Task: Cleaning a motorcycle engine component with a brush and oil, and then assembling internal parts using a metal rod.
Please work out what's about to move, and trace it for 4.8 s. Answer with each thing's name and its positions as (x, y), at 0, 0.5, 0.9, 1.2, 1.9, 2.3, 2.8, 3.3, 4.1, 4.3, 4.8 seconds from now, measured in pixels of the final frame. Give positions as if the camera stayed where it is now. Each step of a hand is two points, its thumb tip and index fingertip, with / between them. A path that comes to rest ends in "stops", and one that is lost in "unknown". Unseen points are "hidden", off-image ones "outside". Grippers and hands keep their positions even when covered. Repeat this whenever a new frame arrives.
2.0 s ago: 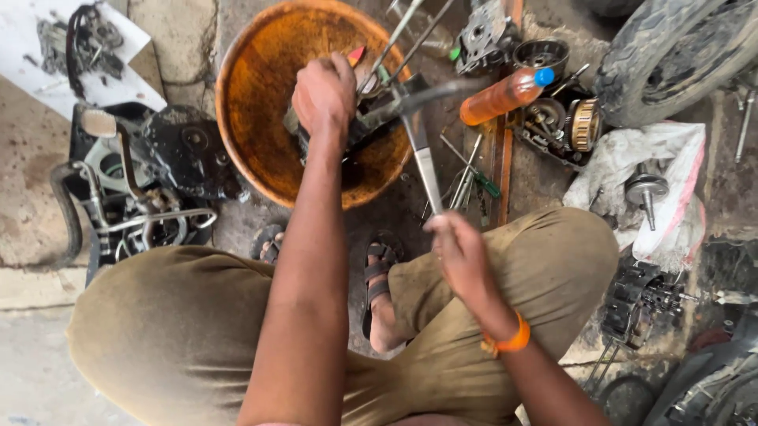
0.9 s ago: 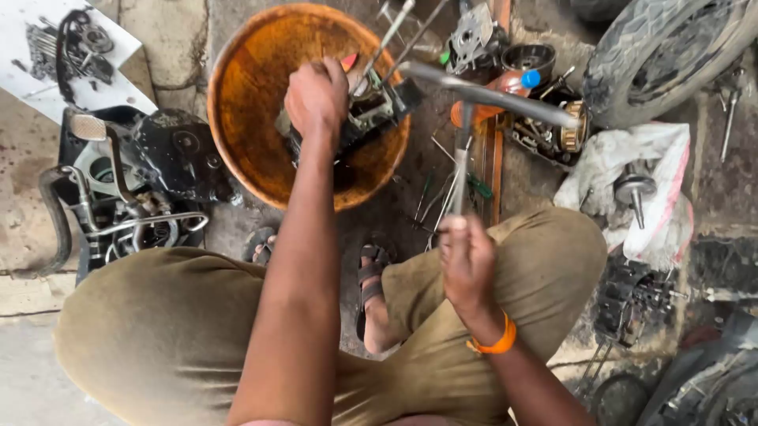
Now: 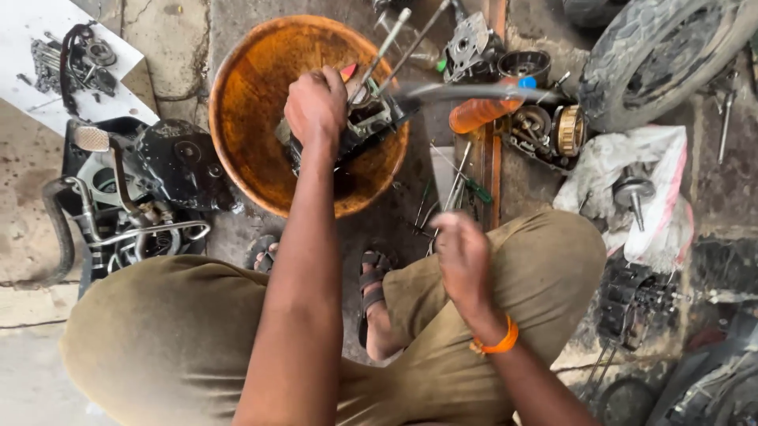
metal T-handle wrench: (444, 154) (456, 142) (416, 155) (410, 156) (435, 152) (409, 159) (415, 150) (405, 148) (410, 148) (431, 141) (412, 147)
right hand: (450, 218)/(435, 227) (448, 214)/(433, 224) (437, 212)/(427, 230) (436, 217)/(425, 233) (440, 219)/(430, 230) (432, 218)/(427, 229) (431, 214)/(421, 227) (428, 209)/(418, 221) (432, 212)/(421, 222) (436, 211)/(423, 218) (429, 209)/(419, 221)

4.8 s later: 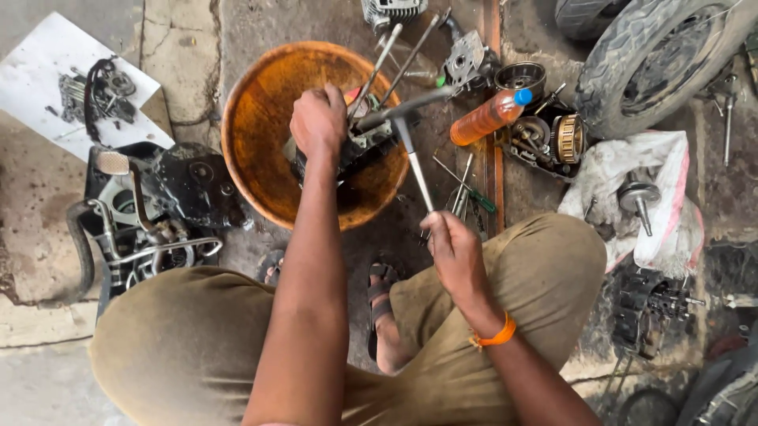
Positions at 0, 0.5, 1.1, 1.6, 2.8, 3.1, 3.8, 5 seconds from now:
metal T-handle wrench: (413, 157) (405, 157) (401, 163) (439, 142) (469, 134) (425, 145) (437, 140) (441, 142)
right hand: (432, 216)/(423, 228) (431, 216)/(423, 230) (428, 224)/(420, 234) (449, 205)/(440, 213) (465, 212)/(444, 214) (449, 225)/(441, 219) (457, 223)/(450, 219) (462, 223)/(455, 218)

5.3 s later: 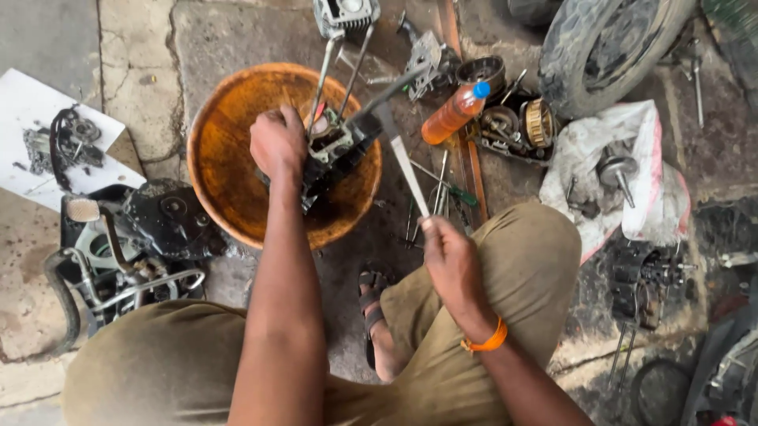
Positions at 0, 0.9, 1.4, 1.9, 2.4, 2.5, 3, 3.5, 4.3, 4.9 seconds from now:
metal T-handle wrench: (398, 144) (382, 150) (417, 127) (384, 144) (416, 131) (386, 150) (422, 128) (389, 150) (415, 134) (412, 135)

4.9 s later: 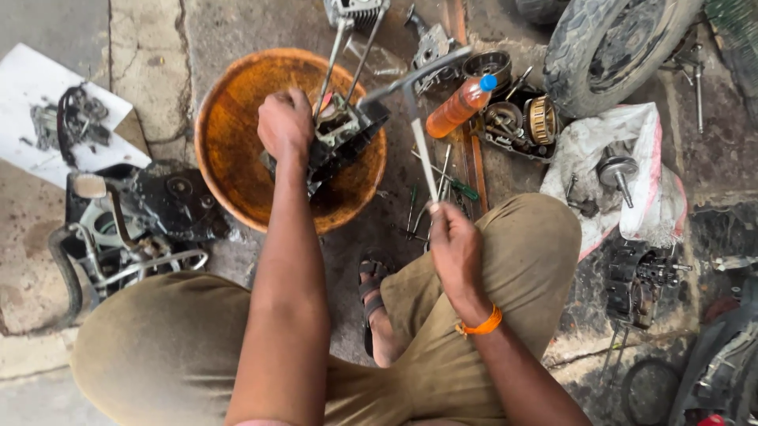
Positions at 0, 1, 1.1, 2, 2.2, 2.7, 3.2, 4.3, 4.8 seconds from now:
metal T-handle wrench: (418, 128) (390, 86) (405, 71) (426, 62) (415, 62) (385, 23) (390, 20) (369, 134) (364, 136)
engine crankcase half with long studs: (329, 137) (326, 138) (326, 137) (334, 174) (337, 173) (312, 158) (314, 159) (310, 159) (291, 143)
left hand: (294, 87)/(295, 105) (292, 84)/(293, 104) (292, 86)/(293, 105) (346, 99)/(335, 112) (308, 90)/(296, 100) (345, 171)/(287, 175) (345, 173)/(307, 171) (308, 150)/(288, 136) (293, 157)/(264, 132)
right hand: (433, 211)/(426, 209) (420, 158)/(416, 161) (427, 151)/(422, 155) (420, 142)/(414, 150) (408, 142)/(409, 159) (363, 104)/(364, 120) (393, 141)/(392, 120) (419, 212)/(419, 205) (412, 210)/(411, 203)

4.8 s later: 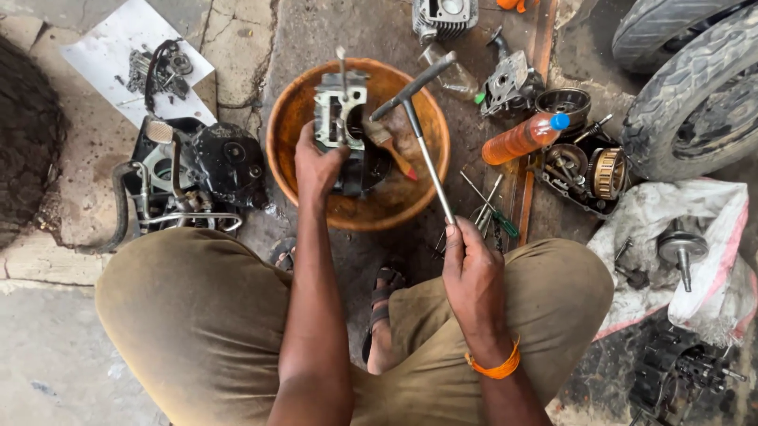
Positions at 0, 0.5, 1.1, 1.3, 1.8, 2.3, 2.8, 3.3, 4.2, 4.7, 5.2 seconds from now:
metal T-handle wrench: (422, 142) (425, 145) (391, 145) (417, 127) (410, 131) (382, 142) (417, 133) (389, 145) (391, 147) (424, 130) (393, 129)
engine crankcase half with long studs: (348, 133) (346, 125) (334, 136) (329, 133) (334, 128) (335, 129) (337, 129) stops
left hand: (347, 146)/(326, 116) (348, 137)/(314, 117) (332, 127)/(301, 115) (321, 123)/(300, 113) (310, 122)/(300, 110) (306, 124)/(305, 112) (307, 124)/(304, 113) (310, 122)/(306, 110) stops
right hand: (450, 228)/(451, 221) (447, 235)/(448, 231) (422, 225)/(423, 217) (434, 224)/(434, 211) (430, 227)/(431, 214) (423, 224)/(424, 217) (431, 228)/(432, 221) (427, 231)/(430, 221) (427, 232)/(430, 223) (433, 226)/(433, 217) (426, 214)/(428, 204)

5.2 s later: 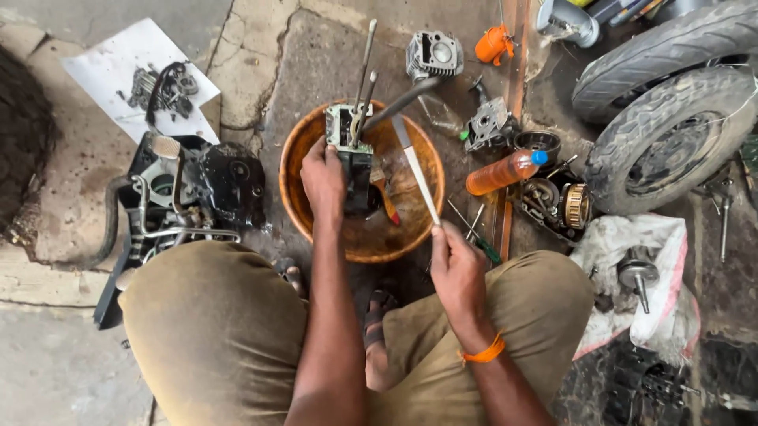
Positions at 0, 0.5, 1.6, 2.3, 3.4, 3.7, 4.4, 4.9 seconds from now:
metal T-handle wrench: (410, 151) (401, 161) (439, 151) (437, 156) (415, 165) (417, 163) (403, 194) (437, 158)
right hand: (438, 229)/(439, 220) (435, 239)/(435, 235) (445, 243)/(443, 236) (447, 243)/(446, 234) (445, 243)/(449, 236) (445, 241)/(447, 238) (449, 249)/(448, 241) (452, 241)/(450, 235)

